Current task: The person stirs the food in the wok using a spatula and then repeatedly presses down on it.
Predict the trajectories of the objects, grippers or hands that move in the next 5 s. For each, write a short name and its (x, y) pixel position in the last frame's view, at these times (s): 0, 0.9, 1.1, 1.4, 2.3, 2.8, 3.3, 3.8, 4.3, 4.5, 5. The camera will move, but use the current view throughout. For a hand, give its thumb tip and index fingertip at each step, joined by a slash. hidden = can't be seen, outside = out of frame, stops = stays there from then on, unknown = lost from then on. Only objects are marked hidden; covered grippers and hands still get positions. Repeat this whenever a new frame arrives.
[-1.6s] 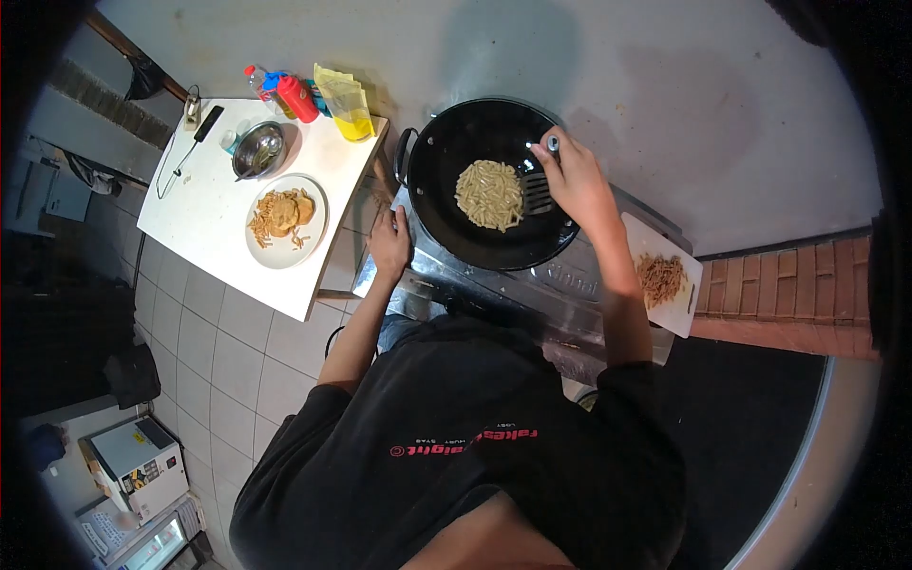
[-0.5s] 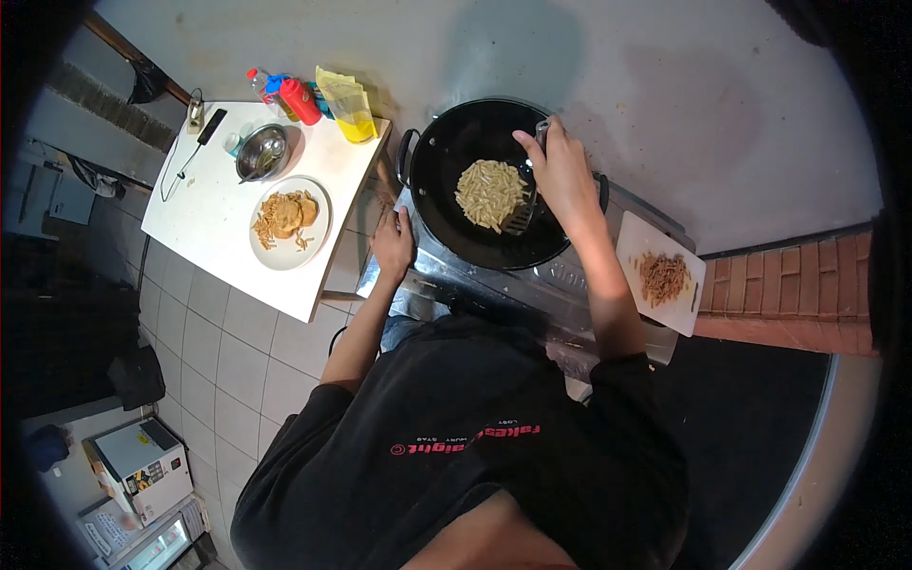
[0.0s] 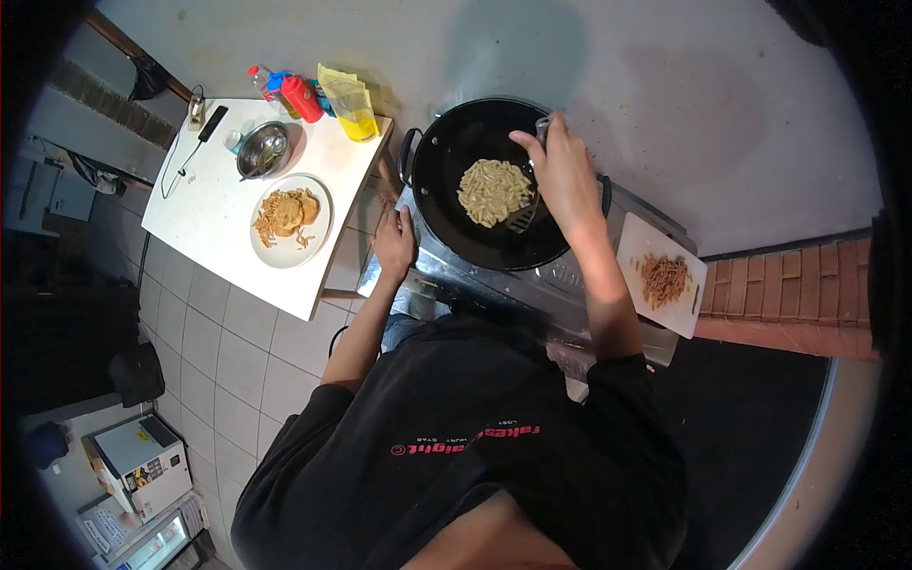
slotted metal spatula: (533, 199) (551, 192) (553, 198) (551, 194) (532, 188) (521, 204) (526, 206) (519, 208) stops
right hand: (516, 130)/(549, 130) (550, 126)/(570, 125) (543, 133)/(565, 131) (547, 131)/(565, 129) (569, 172)/(564, 179) (532, 208)/(539, 218) (531, 226)/(534, 232) (530, 223)/(530, 233) (531, 217)/(530, 231) (526, 213)/(529, 227) (537, 209)/(532, 238)

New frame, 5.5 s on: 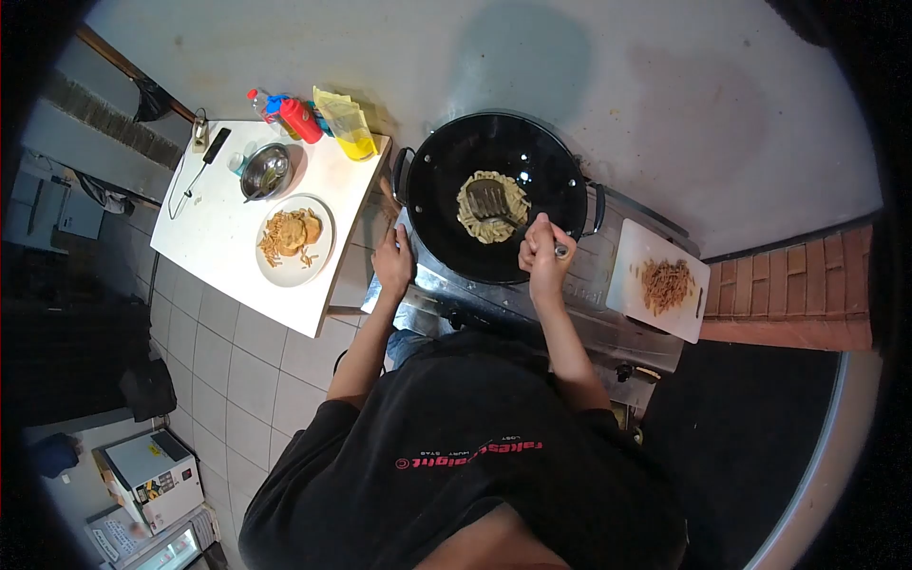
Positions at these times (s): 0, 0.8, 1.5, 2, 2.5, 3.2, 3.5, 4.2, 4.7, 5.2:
slotted metal spatula: (510, 218) (505, 217) (507, 216) (509, 218) (506, 215) (515, 236) (514, 227) (517, 212) (519, 216) (508, 199)
right hand: (541, 213)/(536, 246) (522, 213)/(522, 246) (518, 219)/(517, 245) (520, 221)/(518, 245) (530, 210)/(528, 244) (532, 227)/(532, 261) (529, 221)/(530, 254) (538, 202)/(538, 236) (535, 202)/(537, 239) (524, 176)/(532, 212)

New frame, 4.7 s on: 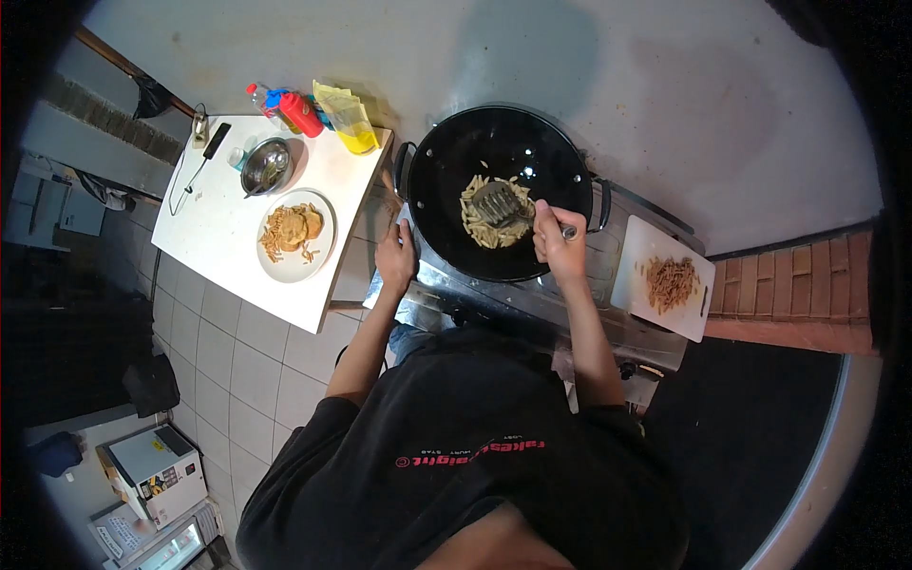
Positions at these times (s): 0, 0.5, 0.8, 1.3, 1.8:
slotted metal spatula: (523, 214) (512, 195) (531, 193) (537, 203) (534, 206)
right hand: (540, 199)/(542, 237) (529, 172)/(536, 209) (550, 174)/(557, 210) (564, 184)/(569, 222) (577, 187)/(583, 225)

